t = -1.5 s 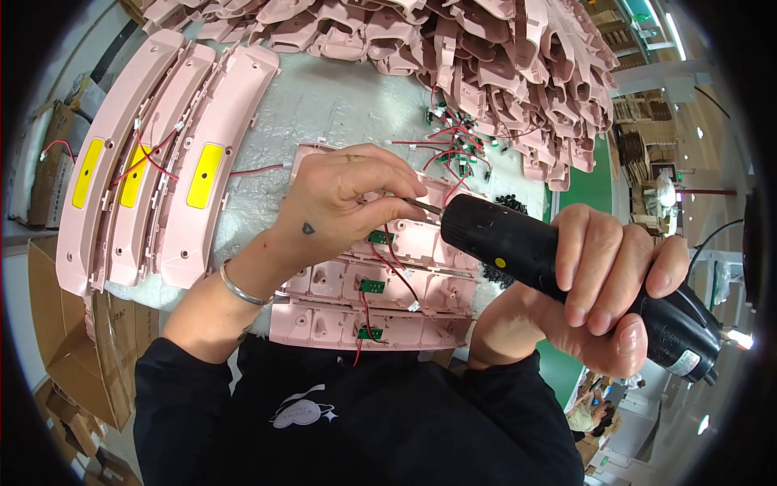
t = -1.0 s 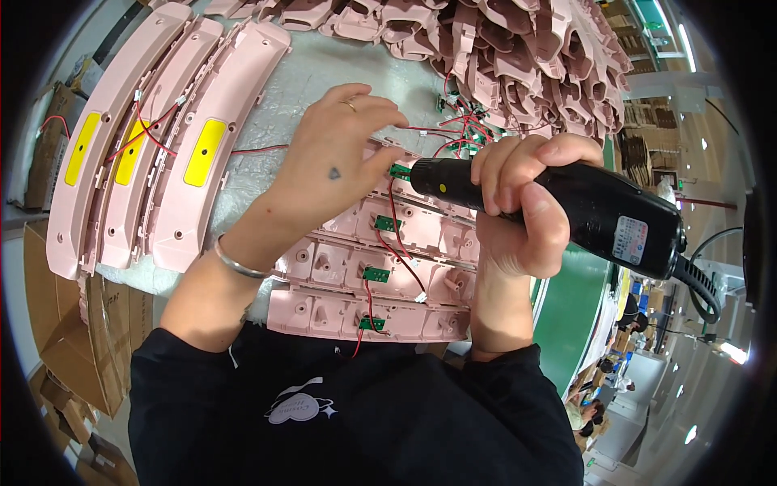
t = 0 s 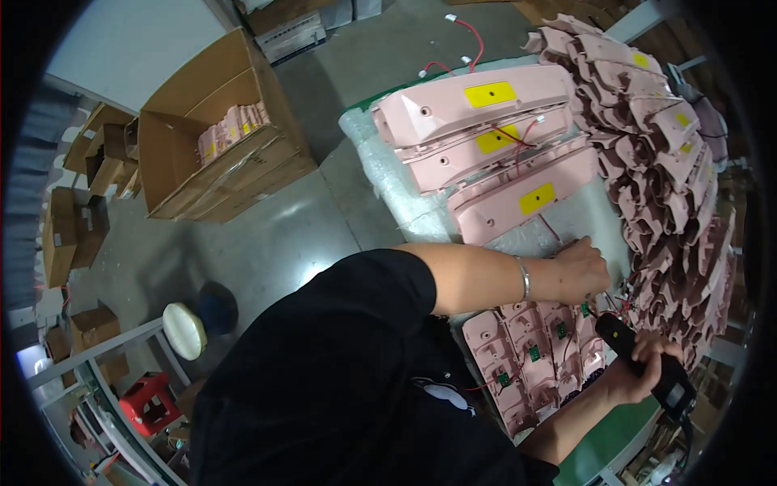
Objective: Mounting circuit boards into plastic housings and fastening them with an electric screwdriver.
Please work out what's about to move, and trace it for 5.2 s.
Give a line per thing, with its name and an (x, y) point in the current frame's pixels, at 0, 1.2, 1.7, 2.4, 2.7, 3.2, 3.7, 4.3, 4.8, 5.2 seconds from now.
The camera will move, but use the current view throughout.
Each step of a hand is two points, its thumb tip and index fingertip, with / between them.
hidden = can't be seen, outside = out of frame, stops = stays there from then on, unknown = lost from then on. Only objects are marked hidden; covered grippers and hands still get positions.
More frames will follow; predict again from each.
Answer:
black electric screwdriver: (643, 362) hidden (586, 424) stops
pink housing with circuit board: (495, 371) (509, 379) (475, 364) (571, 305) (588, 318) (573, 309) (568, 300) (624, 239) (398, 42) (435, 45)
pink housing with circuit board: (532, 352) (532, 352) (532, 352) (532, 352) (532, 352) (498, 385) (507, 444) (536, 354) (536, 283) (518, 159)
pink housing with circuit board: (561, 334) (561, 334) (561, 334) (561, 334) (561, 334) (561, 334) (561, 334) (530, 319) (504, 259) (508, 182)
pink housing with circuit board: (589, 326) (589, 326) (589, 326) (589, 326) (589, 326) (572, 332) (568, 327) (625, 293) outside (445, 58)
bunch of green circuit boards with red wires: hidden (612, 289) (612, 275) (627, 297) stops
left hand: (580, 289)/(581, 289) (483, 360)/(520, 346) (455, 315)/(466, 299) (585, 258)/(574, 251) (581, 290)/(599, 276) (552, 318)/(578, 286) (550, 298)/(580, 281) (642, 192)/(629, 224) outside/(443, 9) (462, 45)/(454, 59)
right hand: (659, 362)/(667, 352) (599, 329)/(601, 311) (615, 303)/(618, 297) (623, 338)/(625, 325) (598, 356)/(612, 345) (482, 404)/(494, 397) (507, 447)/(526, 437) (526, 370)/(558, 337) (553, 284)/(562, 253) (551, 177)/(567, 138)

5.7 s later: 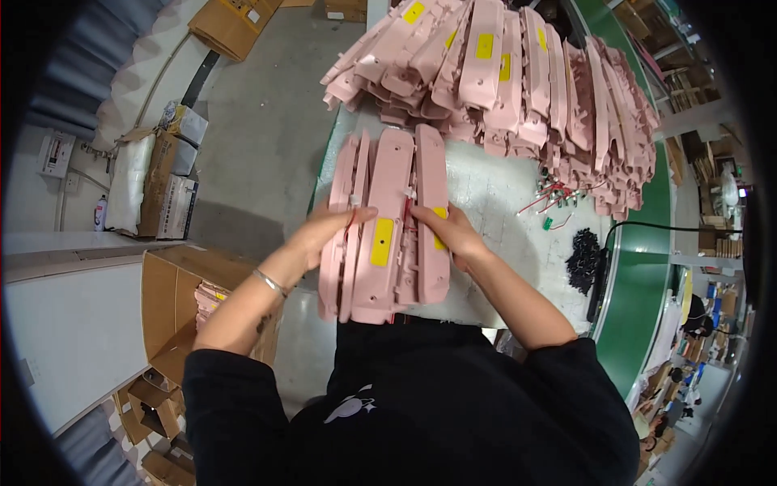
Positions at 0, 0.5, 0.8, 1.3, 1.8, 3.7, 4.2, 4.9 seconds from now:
pink housing with circuit board: (340, 225) (330, 279) (286, 302) (242, 367) (240, 287) hidden hidden hidden
pink housing with circuit board: (431, 216) (413, 208) (324, 192) (247, 312) (248, 248) hidden hidden hidden
bunch of pink housings with yellow labels: (388, 228) (351, 253) (295, 261) (230, 335) (242, 272) (201, 276) hidden hidden
left hand: (372, 216)/(361, 200) (346, 264)/(328, 228) (295, 286)/(265, 266) (239, 357)/(248, 352) (234, 276)/(238, 284) (269, 338)/(273, 334) (254, 276)/(250, 263) (371, 54)/(365, 59)
right hand: (413, 208)/(417, 202) (402, 218)/(401, 210) (312, 224)/(311, 212) (229, 323)/(241, 314) (238, 256)/(242, 254) (240, 312)/(241, 310) (334, 299)/(331, 287) (484, 274)/(494, 261)

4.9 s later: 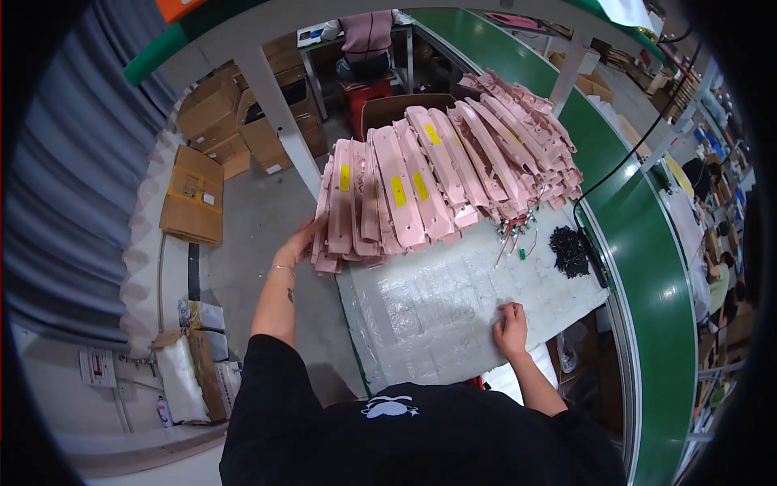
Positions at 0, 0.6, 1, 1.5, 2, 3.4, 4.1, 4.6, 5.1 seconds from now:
empty pink plastic housing: hidden hidden hidden hidden hidden (503, 289) (516, 306) (508, 320) (513, 317)
empty pink plastic housing: hidden hidden hidden hidden hidden (495, 291) (488, 304) (488, 304) (486, 314)
empty pink plastic housing: (344, 194) (344, 194) (344, 194) (344, 194) (344, 194) (337, 186) (370, 240) (460, 291) (458, 302)
empty pink plastic housing: (325, 207) (325, 207) (325, 207) (325, 207) (325, 207) (322, 191) (334, 234) (450, 293) (432, 282)
left hand: (329, 217)/(326, 217) (334, 227)/(339, 222) (345, 224)/(346, 218) (339, 208)/(332, 210) (323, 205)/(332, 212) (339, 203)/(335, 191) (357, 300)/(349, 260) (439, 329)/(435, 301) (439, 316)/(429, 296)
right hand: (502, 321)/(503, 307) (392, 265)/(383, 247) (356, 219)/(348, 203) (392, 234)/(393, 187) (384, 224)/(379, 171) (490, 332)/(504, 290) (522, 299)/(524, 282) (515, 322)/(516, 322) (487, 310)/(478, 298)

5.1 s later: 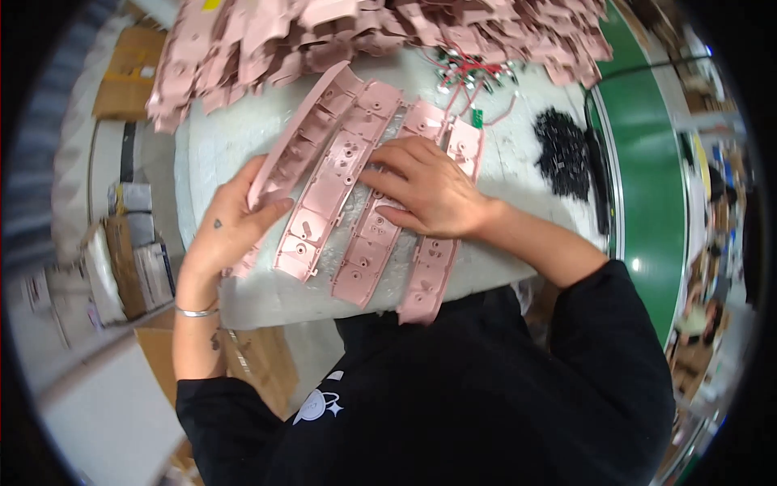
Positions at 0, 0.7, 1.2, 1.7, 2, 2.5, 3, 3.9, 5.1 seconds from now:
empty pink plastic housing: (439, 231) (449, 251) stops
empty pink plastic housing: (386, 213) (429, 216) stops
empty pink plastic housing: (338, 180) (335, 168) (342, 203) (338, 111) (333, 134) (376, 129) (353, 153) (436, 169) (469, 148)
empty pink plastic housing: (297, 140) (261, 180) (229, 218) (366, 146) (396, 176) (386, 189) (386, 189) (437, 218) (436, 199)
left hand: (291, 199)/(284, 162) (257, 197)/(256, 179) (260, 236)/(280, 213) (326, 196)/(294, 168) (389, 248)/(338, 183) (336, 185)/(294, 138) (329, 202)/(284, 165) (427, 209)/(419, 153) (538, 163)/(542, 152)
right hand: (392, 206)/(376, 179) (331, 159)/(331, 150) (356, 145)/(364, 151) (431, 103)/(418, 101) (338, 125)/(335, 120) (494, 127)/(479, 115) (462, 86)/(457, 80) (519, 200)/(518, 178) (616, 204)/(629, 189)

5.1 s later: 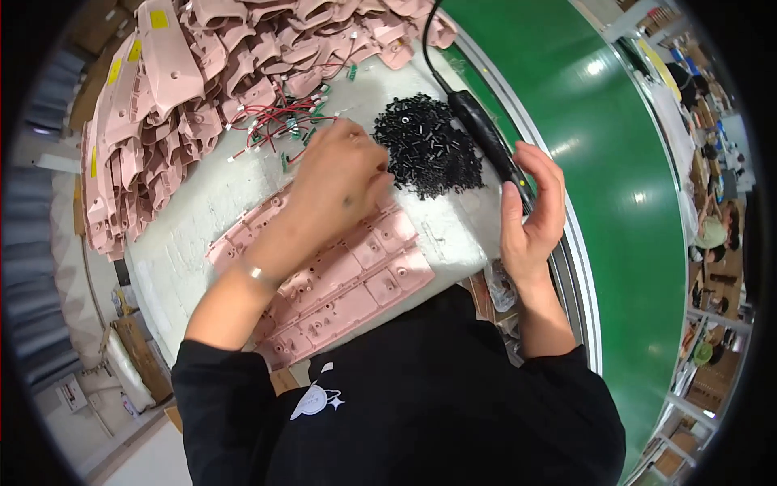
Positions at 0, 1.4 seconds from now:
left hand: (384, 181)/(381, 167) (274, 237)/(269, 221)
right hand: (510, 183)/(520, 154) (493, 143)/(505, 114)

